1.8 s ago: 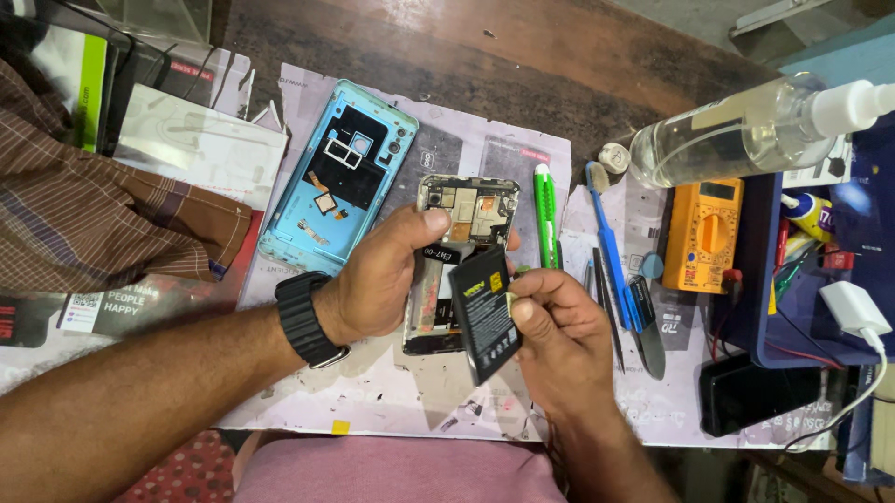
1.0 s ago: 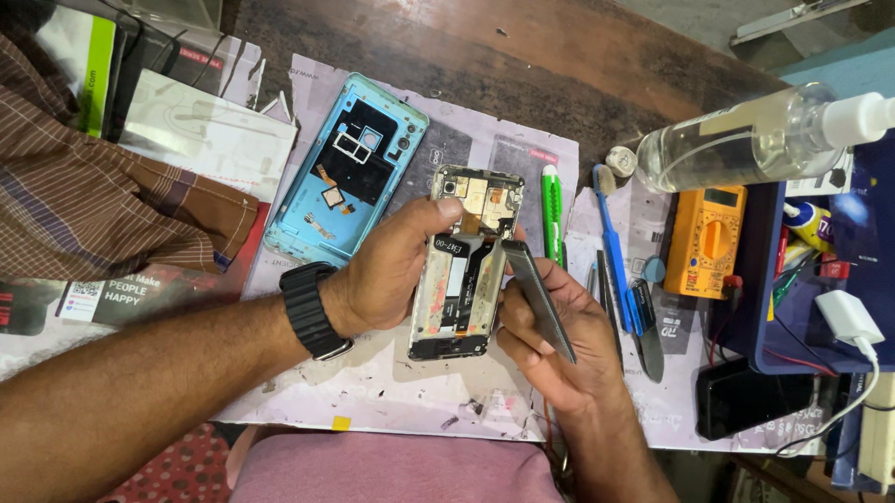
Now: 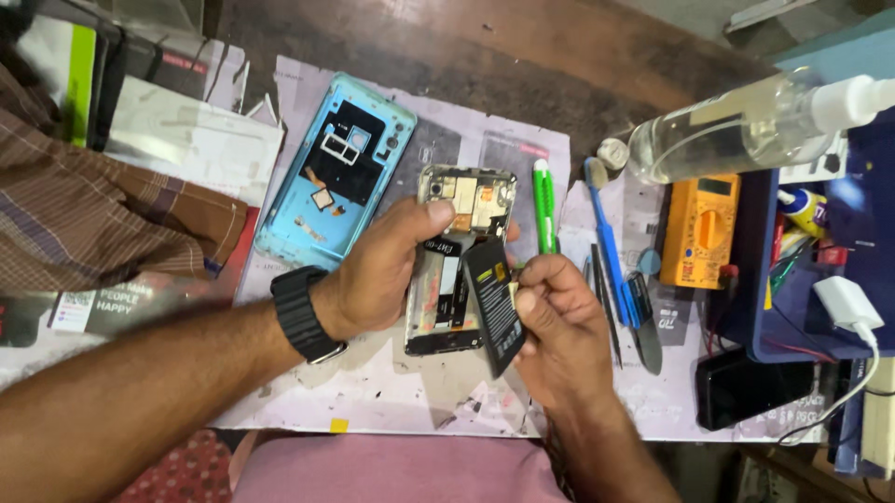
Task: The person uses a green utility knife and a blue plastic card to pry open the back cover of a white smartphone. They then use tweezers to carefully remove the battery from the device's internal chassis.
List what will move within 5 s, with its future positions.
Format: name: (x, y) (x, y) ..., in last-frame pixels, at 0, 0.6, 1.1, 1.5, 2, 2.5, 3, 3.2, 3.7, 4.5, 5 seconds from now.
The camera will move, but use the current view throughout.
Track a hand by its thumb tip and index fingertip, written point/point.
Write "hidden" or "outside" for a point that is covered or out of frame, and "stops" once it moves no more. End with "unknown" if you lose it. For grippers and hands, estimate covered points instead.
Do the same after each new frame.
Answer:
black phone battery: (494, 305) (455, 300) (450, 304) (449, 310) (445, 298) (456, 291) (454, 286) (451, 280) (460, 295) (455, 284) (455, 284)
metal tweezers: (606, 300) (606, 300) (606, 300) (606, 300) (606, 300) (606, 300) (606, 300) (606, 300) (606, 300) (606, 300) (603, 281)
left hand: (445, 203)/(503, 222) (447, 228)/(502, 223) (446, 279)/(504, 235) (443, 276)/(502, 236) (435, 277)/(499, 239) (447, 273)/(505, 222) (445, 268)/(499, 220) (441, 261)/(497, 216) (455, 276)/(506, 228) (446, 268)/(499, 217) (448, 267)/(498, 216)
right hand: (529, 296)/(523, 281) (498, 318)/(510, 297) (492, 329)/(509, 310) (490, 334)/(506, 314) (479, 340)/(502, 316) (695, 334)/(708, 325) (542, 248)/(563, 214) (550, 261)/(562, 231) (542, 311)/(555, 274) (626, 293)/(635, 270) (600, 310)/(614, 266)

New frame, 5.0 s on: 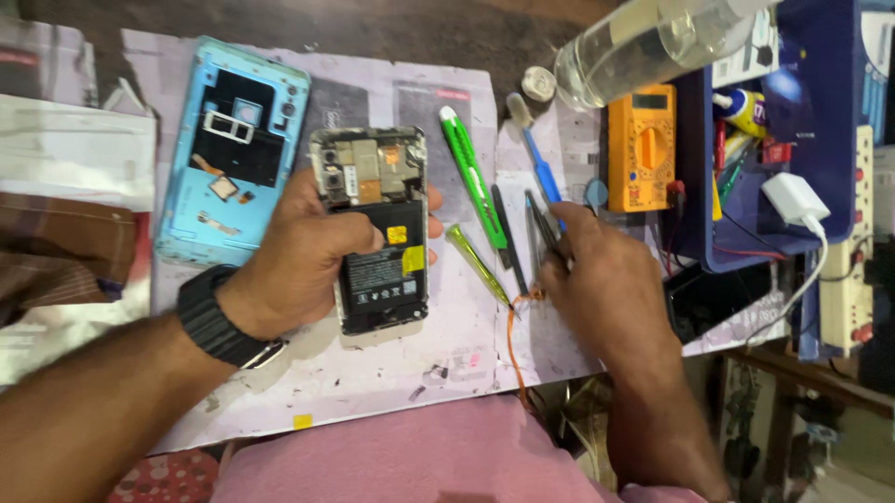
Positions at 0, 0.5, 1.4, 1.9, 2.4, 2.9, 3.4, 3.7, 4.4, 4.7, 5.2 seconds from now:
opened white smartphone chassis: (375, 224) (374, 235) (378, 237) (376, 240) (377, 241) (377, 242) (376, 241) (375, 241) (375, 240) (372, 229) (363, 230)
black phone battery: (380, 258) (376, 272) (377, 274) (376, 277) (376, 276) (377, 278) (376, 276) (374, 276) (374, 276) (374, 268) (368, 266)
metal tweezers: (544, 228) (585, 262) (536, 257) (525, 229) (516, 225) (530, 233) (526, 226) (527, 230) (526, 233) (598, 252) (528, 232)
left hand: (369, 241)/(415, 176) (365, 254)/(421, 198) (369, 260)/(427, 211) (369, 261)/(420, 207) (371, 261)/(424, 204) (369, 263)/(423, 210) (368, 260)/(422, 207) (367, 260)/(422, 210) (369, 256)/(421, 207) (362, 204)/(423, 199) (341, 190)/(412, 197)
right hand: (550, 258)/(557, 209) (583, 273)/(604, 244) (535, 268)/(547, 247) (545, 237)/(539, 219) (541, 230)/(534, 217) (545, 246)/(550, 221) (544, 236)/(544, 221) (545, 238)/(546, 216) (544, 244)/(544, 222) (611, 267)/(617, 245) (541, 270)/(531, 260)

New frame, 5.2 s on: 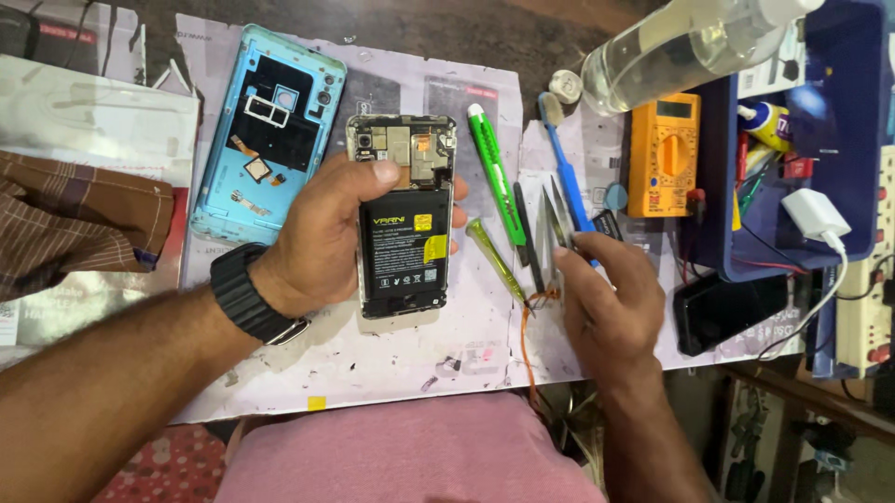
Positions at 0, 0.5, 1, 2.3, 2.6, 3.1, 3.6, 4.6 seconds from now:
opened white smartphone chassis: (403, 207) (405, 203) (399, 208) (394, 218) (398, 219) (399, 219) (406, 222) (261, 50)
black phone battery: (406, 243) (407, 241) (399, 244) (485, 267) (480, 278) (472, 270) (470, 270) (532, 294)
left hand: (388, 166)/(451, 180) (381, 153)/(454, 169) (375, 160)/(444, 171) (368, 149)/(444, 164) (368, 152)/(443, 151) (371, 151)/(447, 154) (381, 151)/(456, 164) outside
right hand: (568, 263)/(561, 251) (433, 304)/(480, 276) (426, 251)/(442, 248) (524, 271)/(542, 264) (518, 283)/(537, 271) (512, 277)/(531, 265) (510, 277)/(529, 265) (532, 279)/(508, 288)

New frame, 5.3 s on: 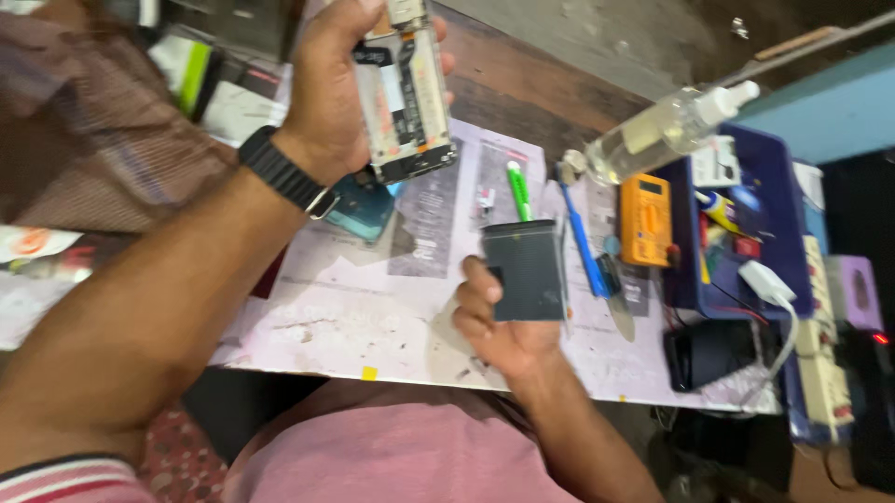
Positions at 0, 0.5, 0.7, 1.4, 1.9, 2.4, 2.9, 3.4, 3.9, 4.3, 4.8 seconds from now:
opened white smartphone chassis: (401, 84) (371, 47) (367, 42) (359, 38) (366, 47) (385, 76) (433, 157) (460, 197) (452, 184) (451, 179) (460, 189)
black phone battery: (524, 270) (424, 226) (409, 215) (398, 214) (354, 190) (345, 205) (336, 195) (326, 183) stops
left hand: outside/(417, 14) outside outside outside outside outside/(402, 0) (413, 77)/(469, 103) (449, 118)/(499, 162) (423, 114)/(486, 143) (422, 114)/(486, 142) (434, 124)/(495, 151)
right hand: (525, 256)/(504, 267) (448, 244)/(459, 231) (432, 234)/(440, 219) (423, 229)/(444, 197) (375, 207)/(402, 183) (375, 213)/(393, 203) (498, 294)/(514, 271) (532, 265)/(538, 254) (489, 236)/(498, 198) (481, 235)/(496, 198) (482, 236)/(508, 199)

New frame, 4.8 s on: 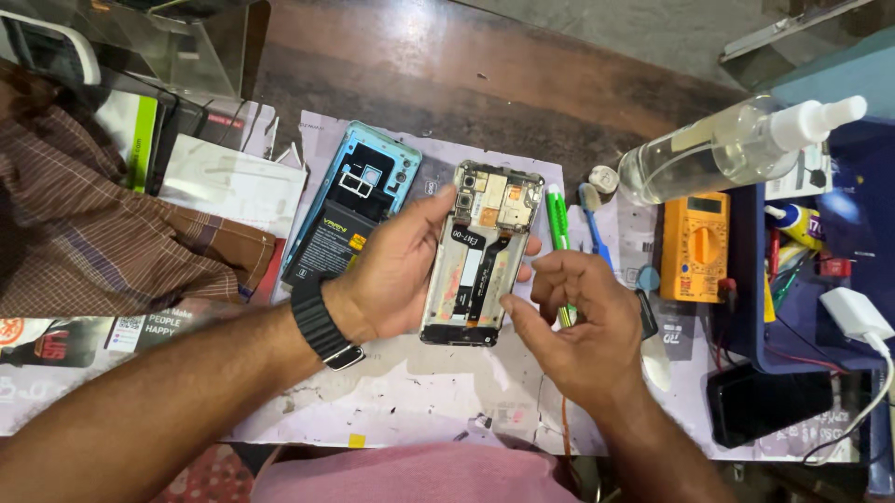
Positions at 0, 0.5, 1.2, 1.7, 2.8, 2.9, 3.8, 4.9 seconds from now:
opened white smartphone chassis: (481, 254) (486, 259) (486, 251) (475, 252) (476, 216) (477, 215) (503, 232) (506, 233)
left hand: (445, 181)/(522, 204) (455, 196)/(520, 226) (444, 190)/(510, 215) (434, 187)/(508, 210) (430, 171)/(495, 158) (435, 179)/(490, 153) (509, 256)/(489, 139) (507, 290)/(498, 148)
right hand: (509, 303)/(538, 262) (508, 287)/(524, 253) (523, 275)/(534, 238) (528, 269)/(541, 237) (445, 323)/(514, 235) (443, 322)/(511, 237) (505, 327)/(493, 214) (511, 311)/(568, 177)

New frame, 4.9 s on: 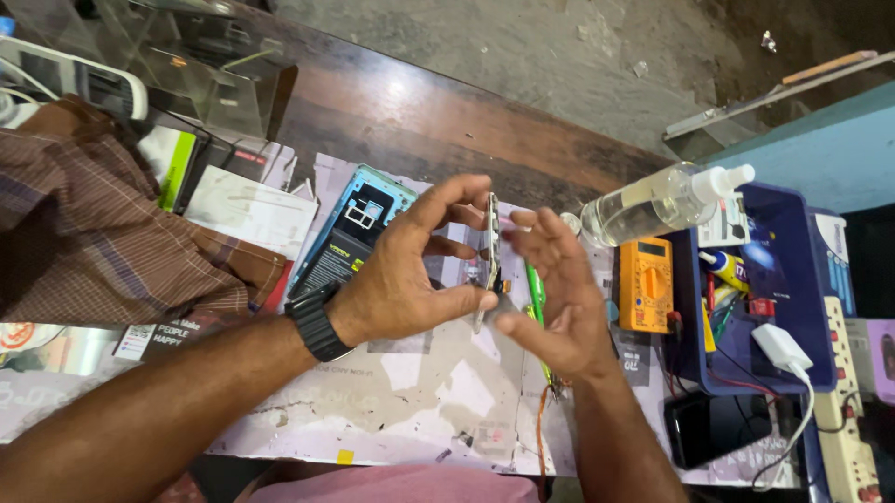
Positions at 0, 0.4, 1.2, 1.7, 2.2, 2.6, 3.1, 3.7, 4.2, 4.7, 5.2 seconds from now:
opened white smartphone chassis: (491, 254) (498, 277) (489, 276) (470, 245) (470, 246) (481, 236) (478, 252) (466, 267) (490, 293) (511, 295) (505, 303)
left hand: (491, 303)/(486, 184) (488, 324)/(508, 207) (479, 323)/(495, 208) (472, 238)/(450, 150) (456, 220)/(446, 160) (469, 241)/(455, 173) (481, 243)/(490, 227) (451, 221)/(497, 243) (500, 280)/(508, 251) (514, 351)/(510, 240) (507, 345)/(504, 253)
right hand: (493, 324)/(541, 210) (483, 332)/(507, 245) (485, 333)/(506, 248) (492, 357)/(511, 245) (502, 336)/(496, 257) (511, 329)/(493, 255) (587, 328)/(595, 302) (616, 341)/(621, 320) (520, 360)/(550, 290) (535, 341)/(549, 306) (546, 347)/(556, 311)

